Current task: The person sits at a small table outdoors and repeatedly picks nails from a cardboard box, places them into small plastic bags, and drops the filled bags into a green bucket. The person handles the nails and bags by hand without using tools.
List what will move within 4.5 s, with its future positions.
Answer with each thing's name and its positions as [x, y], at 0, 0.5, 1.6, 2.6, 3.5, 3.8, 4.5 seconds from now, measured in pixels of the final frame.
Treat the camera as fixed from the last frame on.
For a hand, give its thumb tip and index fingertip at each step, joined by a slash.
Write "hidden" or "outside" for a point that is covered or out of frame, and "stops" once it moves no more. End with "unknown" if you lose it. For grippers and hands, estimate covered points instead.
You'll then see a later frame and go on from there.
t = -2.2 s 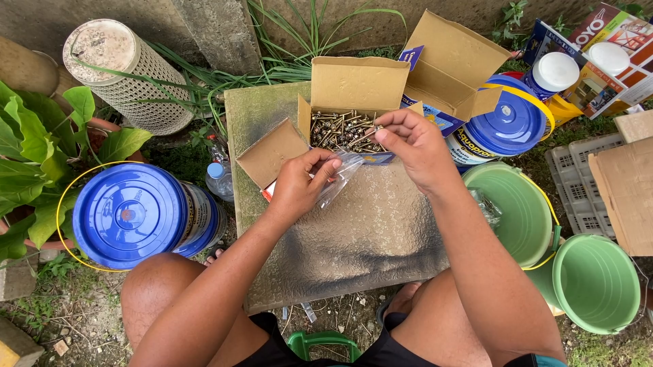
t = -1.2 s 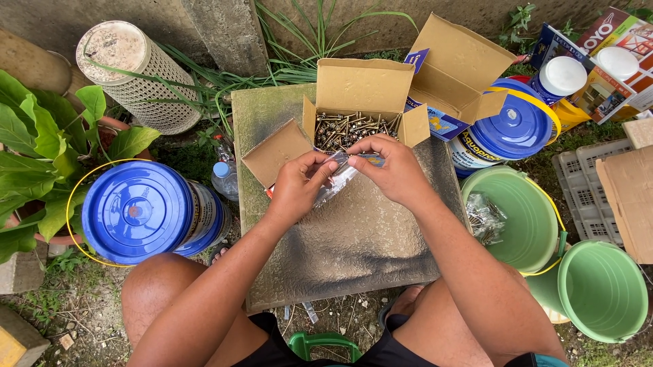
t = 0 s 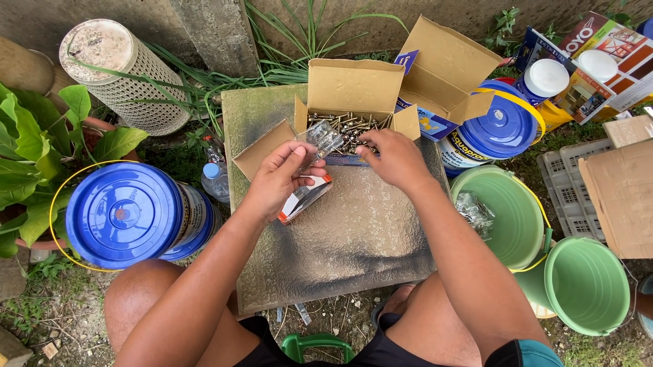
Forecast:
small clear plastic bag: [319, 142] [319, 142] [314, 143] [324, 161] [315, 148] stops
metal nail: hidden hidden [362, 155] [342, 156] hidden hidden hidden
left hand: [301, 147]/[315, 149] [298, 143]/[314, 147] [284, 137]/[309, 146] [310, 154]/[324, 160] [290, 142]/[306, 146] stops
right hand: [360, 150]/[359, 141] [333, 173]/[340, 148] [367, 161]/[365, 151] [339, 158]/[344, 153] [358, 136]/[354, 135] [338, 143]/[340, 124] [335, 141]/[341, 130]

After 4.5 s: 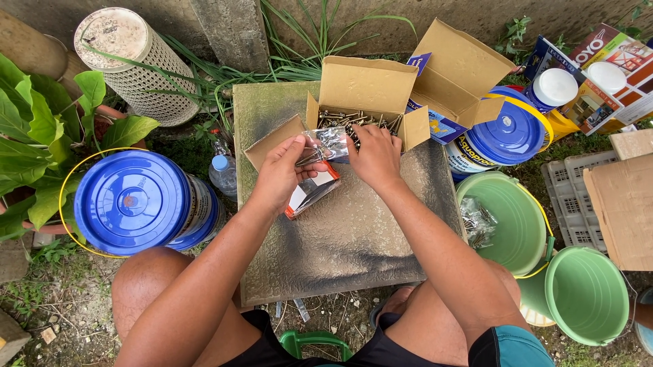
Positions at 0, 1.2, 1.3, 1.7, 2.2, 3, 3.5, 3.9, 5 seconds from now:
small clear plastic bag: [325, 146] [327, 142] [329, 145] [339, 160] [332, 167] [324, 146] [326, 150] [323, 149] [315, 158]
metal nail: hidden [362, 139] [357, 143] [349, 156] hidden hidden hidden hidden hidden
metal nail: hidden hidden hidden hidden hidden hidden hidden [376, 113] [350, 157]
left hand: [300, 137]/[315, 144] [300, 135]/[316, 142] [303, 136]/[319, 143] [321, 148]/[335, 154] [324, 153]/[338, 157] [299, 136]/[312, 142] [303, 137]/[318, 144] [300, 136]/[313, 143] [292, 150]/[301, 153]
right hand: [346, 138]/[352, 128] [374, 141]/[372, 130] [369, 146]/[367, 134] [360, 157]/[362, 146] [345, 164]/[350, 153] [382, 137]/[380, 130] [375, 139]/[376, 130] [384, 114]/[385, 111] [365, 163]/[357, 154]

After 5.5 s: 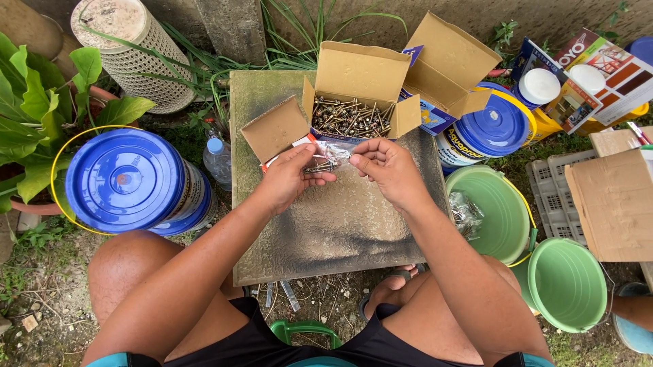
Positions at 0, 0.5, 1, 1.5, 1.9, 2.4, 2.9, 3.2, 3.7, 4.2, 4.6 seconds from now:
small clear plastic bag: [329, 156] [342, 162] [338, 159] [321, 138] [315, 134] [315, 134] [314, 131] [322, 134] [332, 143] [332, 148] [334, 156]
metal nail: hidden hidden hidden hidden hidden hidden [371, 110] [360, 132] [341, 147] hidden hidden
left hand: [313, 147]/[322, 151] [324, 152]/[338, 154] [322, 148]/[331, 152] [296, 128]/[308, 133] [290, 125]/[303, 130] [291, 124]/[302, 129] [290, 123]/[302, 125] [303, 131]/[310, 130] [315, 142]/[320, 136] [323, 149]/[329, 142] [329, 156]/[335, 149]
right hand: [351, 158]/[354, 148] [365, 169]/[359, 160] [351, 177]/[349, 160] [378, 137]/[377, 128] [342, 141]/[350, 124] [339, 138]/[346, 122] [382, 122]/[381, 108] [381, 129]/[373, 122] [355, 143]/[352, 131] [350, 144]/[354, 125] [339, 154]/[345, 129]

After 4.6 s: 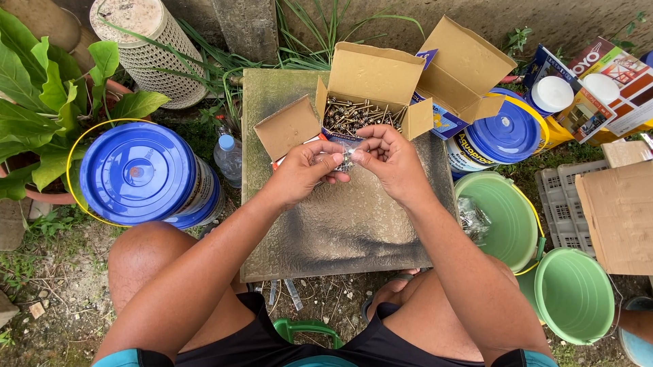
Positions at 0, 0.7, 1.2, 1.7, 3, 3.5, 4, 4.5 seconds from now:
small clear plastic bag: [346, 157] [349, 153] [354, 157] [348, 147] [337, 152] [339, 159] [351, 180] [360, 197]
left hand: [342, 157]/[347, 150] [337, 149]/[343, 150] [353, 177]/[353, 162] [340, 160]/[341, 147] [332, 166]/[339, 140] [338, 181]/[340, 145] [340, 182]/[344, 167] [364, 203]/[362, 181]
right hand: [351, 154]/[358, 131] [364, 150]/[360, 131] [371, 150]/[369, 118] [351, 155]/[353, 143] [347, 172]/[346, 169] [344, 183]/[346, 187] [356, 192]/[356, 187] [360, 210]/[362, 200]

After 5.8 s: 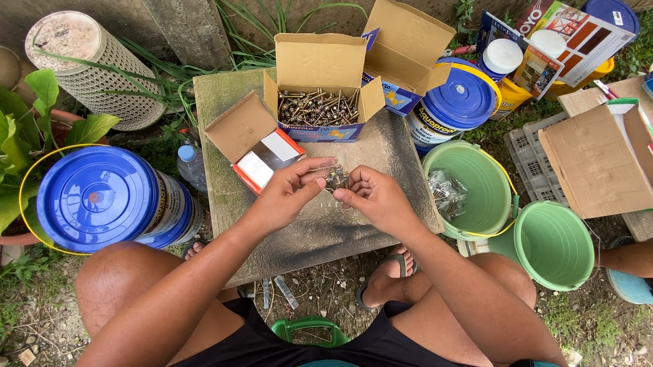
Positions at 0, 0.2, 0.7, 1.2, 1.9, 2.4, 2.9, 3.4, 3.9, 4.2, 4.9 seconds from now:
small clear plastic bag: [334, 181] [330, 184] [330, 190] [422, 176] hidden hidden hidden hidden hidden hidden hidden
small clear plastic bag: hidden hidden hidden hidden hidden hidden hidden hidden [264, 112] [260, 111] [243, 112]
left hand: [325, 182]/[333, 158] [320, 167]/[333, 160] [325, 177]/[332, 176] [331, 173]/[338, 169] [265, 137]/[265, 133] [294, 171]/[274, 162] [279, 181]/[272, 172] [274, 165]/[276, 168] [265, 136]/[261, 128] [270, 133]/[261, 116] [258, 121]/[247, 121]
right hand: [339, 193]/[346, 190] [338, 193]/[343, 189] [337, 194]/[337, 177] [438, 167]/[436, 162] [452, 144]/[475, 126] [360, 148]/[361, 129] [339, 118]/[340, 113] [322, 116]/[320, 111] [308, 118]/[313, 113] [312, 115]/[317, 111] [305, 117]/[290, 122]

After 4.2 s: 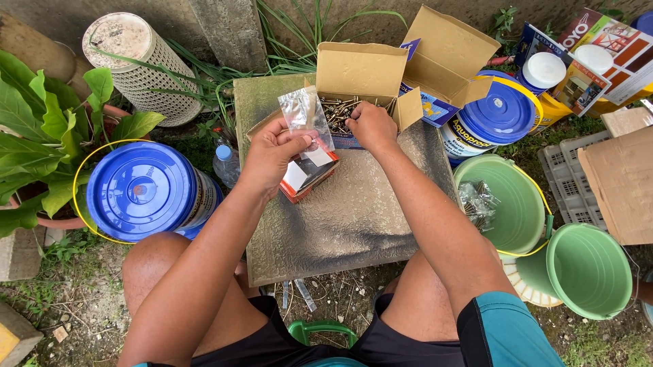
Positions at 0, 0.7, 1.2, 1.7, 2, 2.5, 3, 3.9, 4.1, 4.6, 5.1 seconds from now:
small clear plastic bag: [305, 118] [290, 119] [300, 154] [302, 173] [303, 179] [313, 180] [308, 189] [312, 177] stops
metal nail: hidden hidden [344, 151] [343, 140] [342, 133] [321, 153] [316, 168] [316, 171] [320, 171] [318, 175] hidden
left hand: [313, 140]/[305, 124] [304, 128]/[292, 128] [299, 140]/[282, 113] [305, 162]/[306, 166] [309, 161]/[309, 167] [317, 171]/[316, 173] [312, 161]/[317, 172] [306, 156]/[311, 165] [310, 156]/[313, 165] [310, 154]/[313, 155] [311, 156]/[316, 159]
right hand: [348, 122]/[353, 119] [349, 126]/[332, 131] [325, 156]/[327, 157] [345, 140]/[325, 135] [351, 129]/[343, 117] [328, 154]/[320, 138] [322, 167]/[323, 158] [327, 163]/[322, 160] [330, 159]/[328, 155] [326, 176]/[327, 165] [319, 184]/[315, 178]

